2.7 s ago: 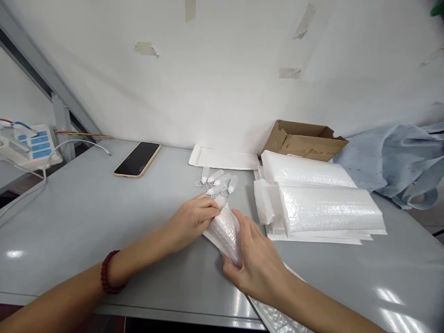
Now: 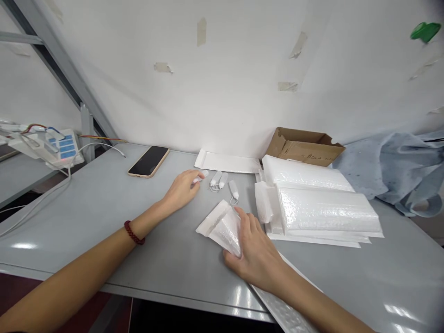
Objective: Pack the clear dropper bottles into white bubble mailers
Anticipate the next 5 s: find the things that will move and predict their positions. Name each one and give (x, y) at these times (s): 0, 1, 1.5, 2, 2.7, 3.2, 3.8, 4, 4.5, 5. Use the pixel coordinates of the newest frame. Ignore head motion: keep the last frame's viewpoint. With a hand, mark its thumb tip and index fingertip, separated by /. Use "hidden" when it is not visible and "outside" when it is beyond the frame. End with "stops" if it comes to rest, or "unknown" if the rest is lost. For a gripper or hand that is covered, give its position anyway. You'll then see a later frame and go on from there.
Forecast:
white bubble mailer: (253, 266) (257, 273) (256, 264) (252, 268) (253, 263) (316, 215) (316, 174) stops
left hand: (200, 181)/(204, 179) (219, 235)/(219, 247) (216, 216)/(217, 215) (212, 211)/(212, 216) (206, 219)/(224, 214) (228, 182)/(220, 195) (280, 157)/(270, 167) (244, 158)/(238, 162) (209, 170)/(217, 166) (206, 163)/(213, 167)
right hand: (230, 251)/(233, 209) (231, 256)/(228, 211) (224, 237)/(238, 201) (215, 255)/(212, 226) (234, 246)/(217, 219) (230, 223)/(222, 236) (228, 243)/(221, 244) (229, 242)/(226, 245) (230, 236)/(228, 241) (230, 237)/(229, 243)

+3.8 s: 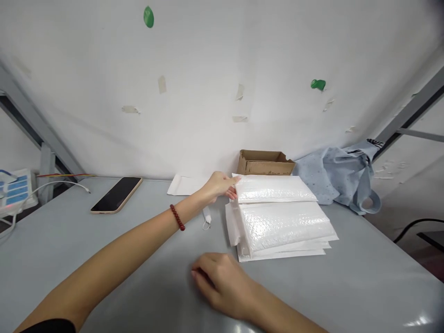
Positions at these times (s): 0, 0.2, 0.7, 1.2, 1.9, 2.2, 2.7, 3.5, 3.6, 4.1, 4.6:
white bubble mailer: (194, 185) (194, 185) (204, 186) (203, 186) (199, 252) (196, 267) (207, 278) (221, 271) (220, 270) (222, 267) (223, 266)
left hand: (242, 177)/(235, 188) (213, 181)/(208, 185) (183, 195)/(192, 190) (180, 189)/(188, 192) (157, 209)/(176, 208) (176, 238)/(200, 240) (193, 248)/(196, 231) (191, 239)/(187, 245) (193, 241)/(191, 248) (184, 213)/(192, 206) (174, 212)/(175, 209)
right hand: (195, 275)/(189, 279) (197, 274)/(197, 277) (200, 266)/(200, 273) (200, 267)/(200, 274) (212, 236)/(201, 240) (201, 241)/(193, 248) (198, 259)/(194, 241) (205, 289)/(199, 235) (204, 284)/(197, 234) (206, 270)/(200, 235) (205, 269)/(206, 230)

